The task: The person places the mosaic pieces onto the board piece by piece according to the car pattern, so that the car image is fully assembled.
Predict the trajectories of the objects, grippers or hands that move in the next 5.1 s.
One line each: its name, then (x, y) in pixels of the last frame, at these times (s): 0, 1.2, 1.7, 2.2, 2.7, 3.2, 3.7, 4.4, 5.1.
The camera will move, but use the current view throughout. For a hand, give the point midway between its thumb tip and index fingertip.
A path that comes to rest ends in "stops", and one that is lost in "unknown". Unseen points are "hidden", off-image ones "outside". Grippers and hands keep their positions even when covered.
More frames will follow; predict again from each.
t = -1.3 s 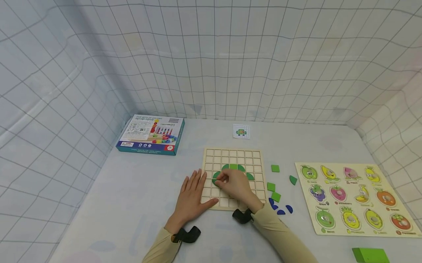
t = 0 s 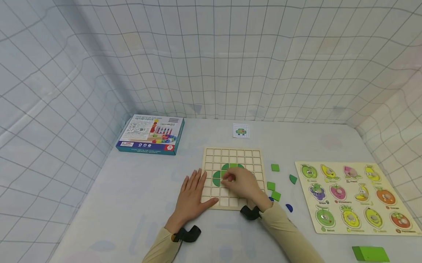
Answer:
light green square tile: (271, 186) (271, 186) (271, 186) (271, 185) (272, 185) (271, 184) (269, 180) (229, 186) (225, 184)
right hand: (216, 181) (262, 183) (262, 184) (262, 186) (262, 186) (263, 185) (259, 180) (222, 186) (218, 183)

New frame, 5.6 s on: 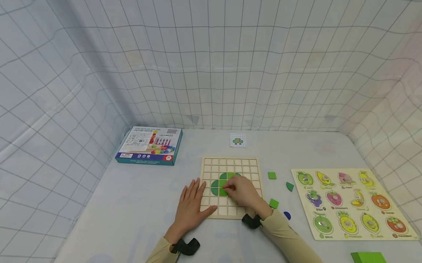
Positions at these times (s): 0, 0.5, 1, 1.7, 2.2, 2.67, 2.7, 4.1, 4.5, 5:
light green square tile: (272, 175) (272, 175) (272, 175) (272, 175) (272, 175) (273, 176) (273, 176) (242, 187) (232, 191) (232, 191)
right hand: (216, 189) (217, 191) (226, 189) (261, 171) (264, 174) (264, 177) (264, 177) (235, 188) (226, 192) (225, 191)

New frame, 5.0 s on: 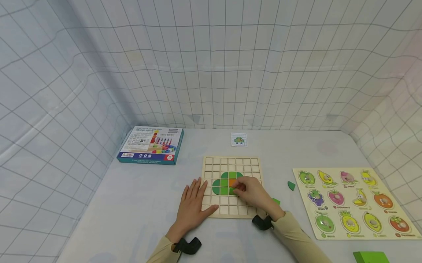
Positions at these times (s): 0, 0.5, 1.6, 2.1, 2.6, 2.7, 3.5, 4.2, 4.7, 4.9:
right hand: (226, 191) (227, 190) (233, 192) (257, 188) (266, 195) (266, 196) (267, 201) stops

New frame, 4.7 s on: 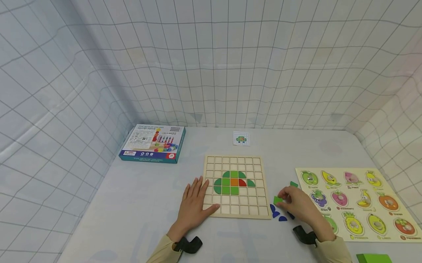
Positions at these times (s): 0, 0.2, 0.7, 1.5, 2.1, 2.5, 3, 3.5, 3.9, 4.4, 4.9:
light green square tile: (278, 200) (278, 200) (278, 201) (256, 193) (244, 191) stops
right hand: (270, 201) (271, 201) (272, 202) (248, 194) (238, 192) (238, 190) (238, 190) (237, 191) (239, 192) (262, 187) (284, 186)

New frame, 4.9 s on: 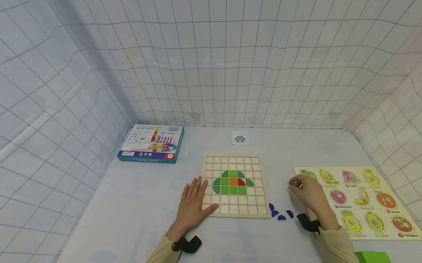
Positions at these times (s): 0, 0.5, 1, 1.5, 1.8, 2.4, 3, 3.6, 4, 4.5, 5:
dark green quarter-circle tile: (293, 183) (292, 184) (284, 187) (284, 185) (284, 185) (282, 185) (259, 188) (250, 190) stops
right hand: (282, 185) (284, 187) (276, 187) (275, 187) (274, 187) (271, 186) (254, 187) (246, 189) (245, 188) (246, 190) (248, 190)

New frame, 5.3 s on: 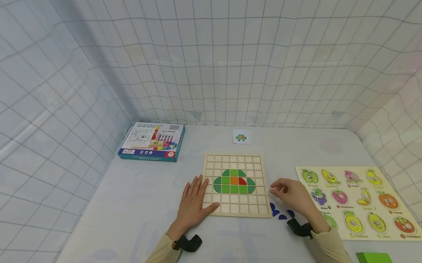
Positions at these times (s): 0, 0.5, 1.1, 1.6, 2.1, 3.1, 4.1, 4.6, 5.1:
blue semicircle tile: (282, 217) (282, 215) (282, 212) (283, 209) (282, 209) (251, 194) (224, 196) stops
right hand: (263, 190) (269, 212) (274, 211) (275, 210) (274, 211) (243, 196) (218, 197) stops

